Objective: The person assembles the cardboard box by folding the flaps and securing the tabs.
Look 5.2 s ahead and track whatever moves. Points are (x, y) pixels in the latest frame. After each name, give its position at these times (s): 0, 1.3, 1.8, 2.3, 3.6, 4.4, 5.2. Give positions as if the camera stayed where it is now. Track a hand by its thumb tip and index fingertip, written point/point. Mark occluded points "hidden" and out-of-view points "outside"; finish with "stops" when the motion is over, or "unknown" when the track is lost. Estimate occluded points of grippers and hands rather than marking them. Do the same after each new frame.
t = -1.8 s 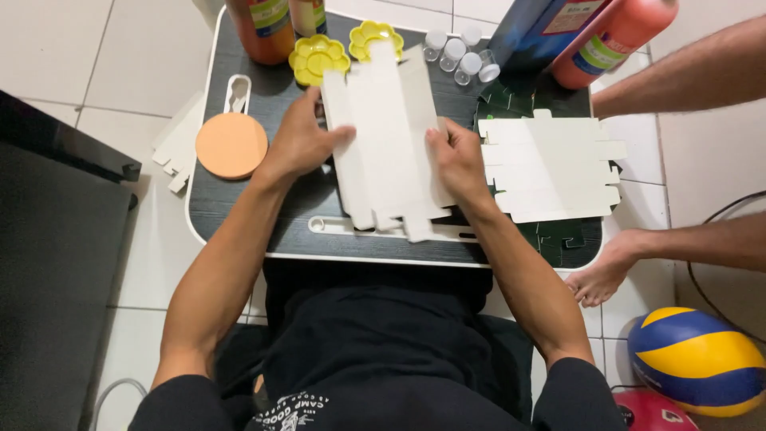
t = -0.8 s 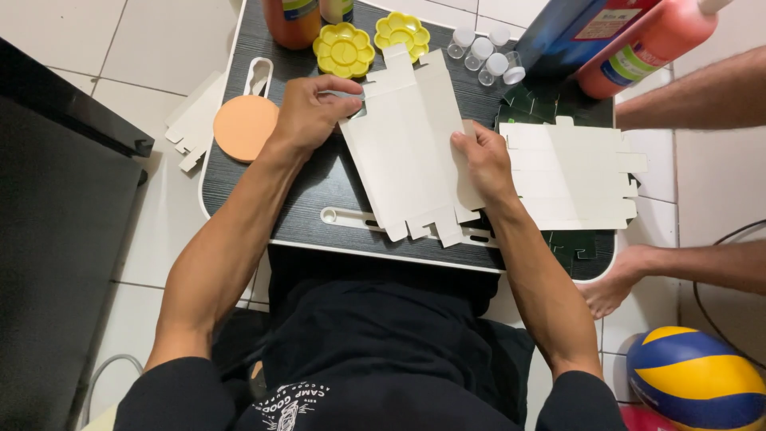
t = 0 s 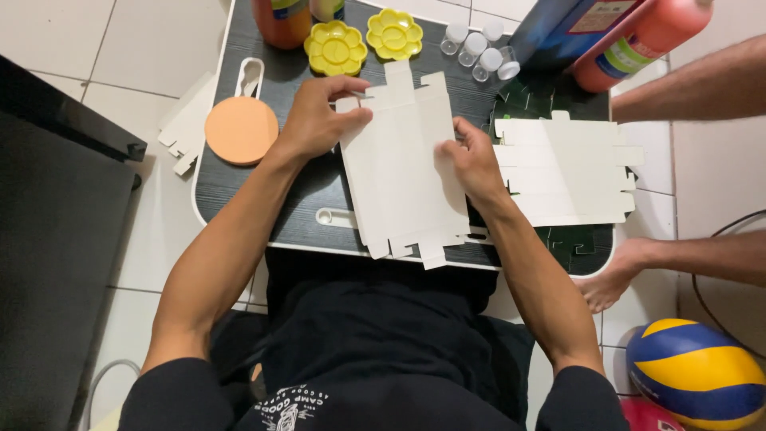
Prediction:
white and green cardboard box blank: (402, 165) (403, 145) (401, 154) (406, 161) (402, 168) (401, 172) (395, 180)
left hand: (369, 111)/(371, 90) (385, 113)/(373, 97) (360, 91)/(358, 59) (385, 93)/(381, 88) (402, 113)/(382, 101) (391, 100)/(386, 83) (394, 102)/(388, 100)
right hand: (440, 146)/(429, 134) (427, 114)/(422, 106) (422, 126)/(418, 119) (422, 126)/(417, 118) (417, 133)/(409, 125) (412, 139)/(405, 134) (405, 142)/(411, 134)

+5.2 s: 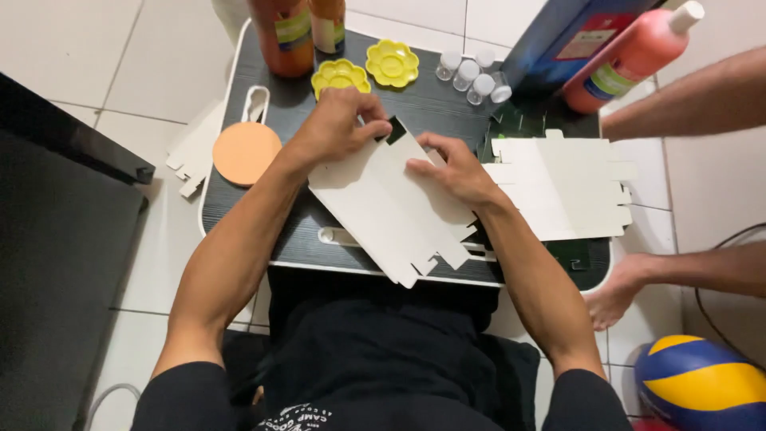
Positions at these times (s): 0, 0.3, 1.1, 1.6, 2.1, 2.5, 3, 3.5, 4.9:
white and green cardboard box blank: (394, 200) (389, 196) (390, 194) (396, 183) (404, 203) (399, 215) (395, 216) (394, 220) (362, 157)
left hand: (392, 126)/(386, 124) (391, 119)/(382, 124) (387, 120)/(388, 121) (366, 111)/(366, 94) (387, 115)/(400, 115) (394, 129)/(384, 131) (395, 135)/(391, 131) (386, 132)/(398, 127) (341, 132)/(331, 112)
right hand: (402, 163)/(408, 157) (403, 159)/(406, 161) (406, 163)/(410, 165) (420, 163)/(418, 158) (408, 147)/(407, 136) (402, 141)/(406, 140) (401, 140)/(406, 139) (403, 133)/(404, 139) (478, 106)/(459, 81)

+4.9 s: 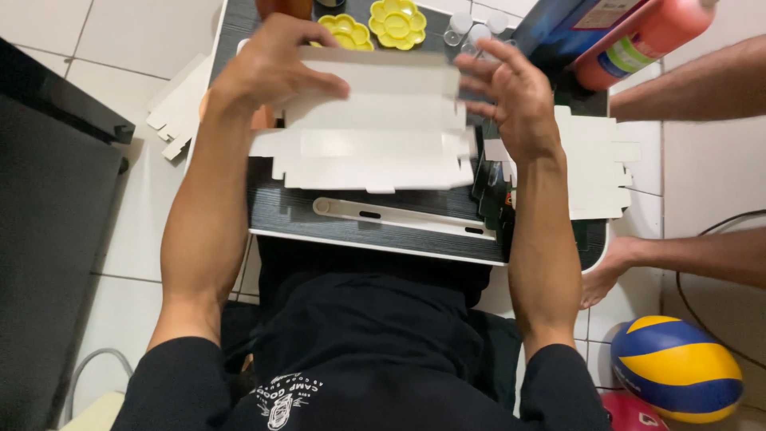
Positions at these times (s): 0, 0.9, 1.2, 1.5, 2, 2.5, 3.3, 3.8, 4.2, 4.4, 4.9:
white and green cardboard box blank: (369, 122) (390, 167) (387, 161) (384, 164) (390, 186) (392, 176) (397, 173) (392, 178) (398, 185) (397, 188) (397, 166)
left hand: (348, 93)/(337, 71) (386, 99)/(377, 75) (402, 84)/(396, 89) (402, 91)/(398, 77) (417, 118)/(403, 111) (399, 111)/(399, 54) (415, 122)/(398, 114) (402, 106)/(387, 105) (401, 111)/(395, 115) (405, 110)/(395, 114) (378, 101)/(354, 28)
right hand: (500, 71)/(479, 43) (411, 129)/(403, 115) (416, 108)/(410, 100) (413, 108)/(406, 98) (416, 99)/(418, 106) (427, 92)/(425, 103) (430, 95)/(430, 91) (422, 94)/(422, 99) (408, 110)/(410, 114) (405, 110)/(410, 117) (408, 112)/(412, 98)

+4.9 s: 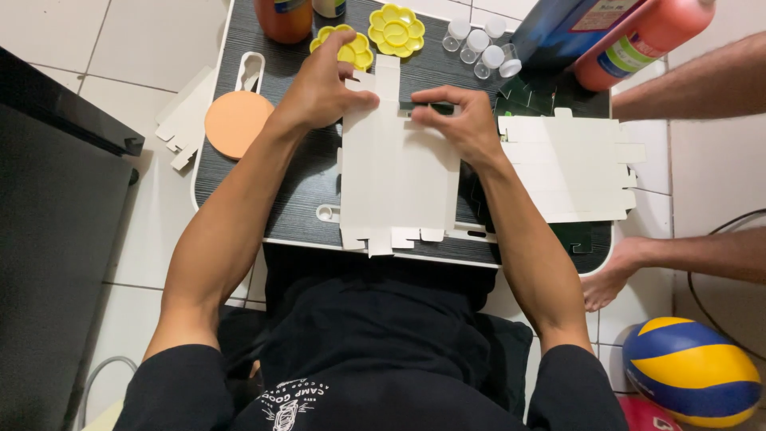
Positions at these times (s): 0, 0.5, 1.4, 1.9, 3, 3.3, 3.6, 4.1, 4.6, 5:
white and green cardboard box blank: (399, 168) (403, 169) (404, 174) (404, 180) (403, 176) (402, 180) (403, 182) (403, 184) (405, 179) (409, 178)
left hand: (378, 104)/(354, 33) (379, 104)/(385, 92) (400, 89)/(395, 107) (393, 119)/(394, 93) (395, 158)/(406, 99) (382, 89)/(389, 77) (390, 90)/(394, 86) (385, 95)/(385, 98) (398, 95)/(387, 64) (371, 114)/(374, 92)
right hand: (408, 114)/(412, 100) (423, 96)/(430, 108) (420, 97)/(429, 109) (416, 99)/(427, 111) (420, 102)/(433, 113) (414, 107)/(425, 118) (413, 109)/(425, 118) (411, 112)/(421, 123) (418, 106)/(428, 115) (428, 102)/(439, 111)

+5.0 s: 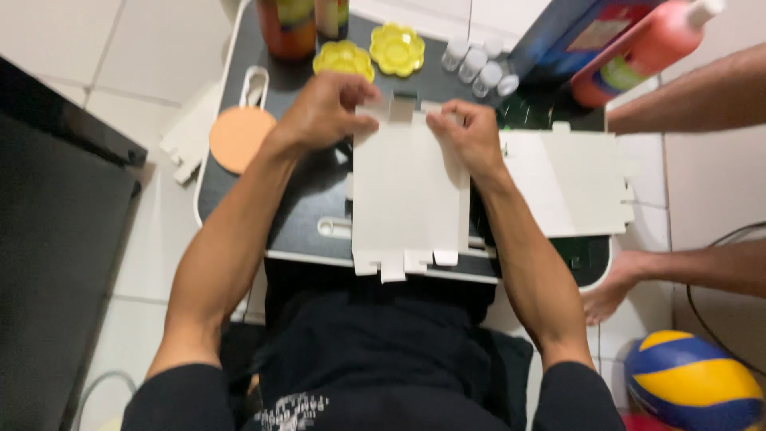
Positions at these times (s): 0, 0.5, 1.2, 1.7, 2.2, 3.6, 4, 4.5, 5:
white and green cardboard box blank: (410, 188) (411, 188) (409, 181) (396, 190) (395, 173) (404, 143) (395, 145) (408, 180) (408, 189)
left hand: (374, 126)/(377, 104) (383, 130)/(376, 115) (384, 148)/(390, 105) (390, 116)/(392, 119) (383, 123)/(396, 115) (402, 93)/(399, 95) (359, 89)/(357, 98) (372, 105)/(373, 85) (379, 106)/(390, 109)
right hand: (429, 114)/(439, 123) (428, 112)/(439, 123) (433, 111)/(443, 119) (419, 137)/(423, 111) (448, 107)/(444, 115) (427, 120)/(422, 118) (438, 130)/(435, 95) (438, 144)/(430, 124) (428, 126)/(428, 112)

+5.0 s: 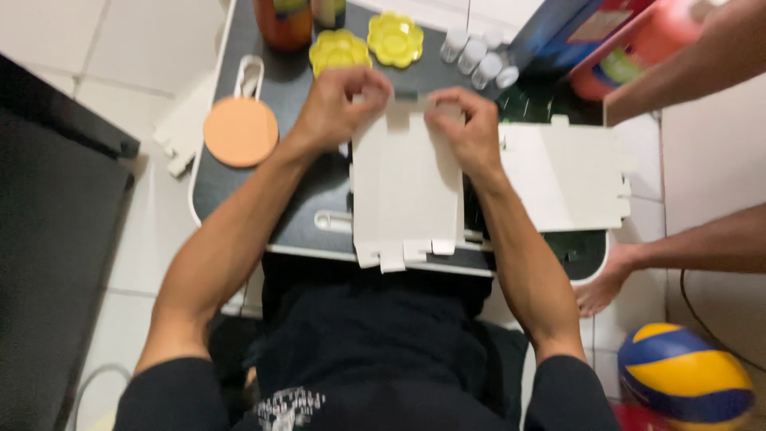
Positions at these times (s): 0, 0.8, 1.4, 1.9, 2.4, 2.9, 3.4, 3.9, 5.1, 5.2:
white and green cardboard box blank: (408, 180) (408, 170) (409, 178) (415, 175) (413, 178) (413, 175) (415, 176) (423, 178) (437, 182) (436, 180)
left hand: (379, 94)/(390, 97) (385, 107)/(384, 81) (398, 94)/(394, 100) (402, 104)/(412, 92) (401, 100)/(407, 94) (412, 101)/(405, 88) (398, 89)/(418, 91) (413, 104)/(415, 99) (427, 120)/(423, 104) (422, 117)/(420, 103)
right hand: (429, 115)/(429, 101) (432, 108)/(433, 106) (422, 112)/(421, 108) (431, 105)/(428, 96) (426, 107)/(425, 105) (428, 105)/(424, 104) (431, 99)/(427, 95) (428, 101)/(428, 99) (440, 96)/(442, 87) (437, 95)/(441, 85)

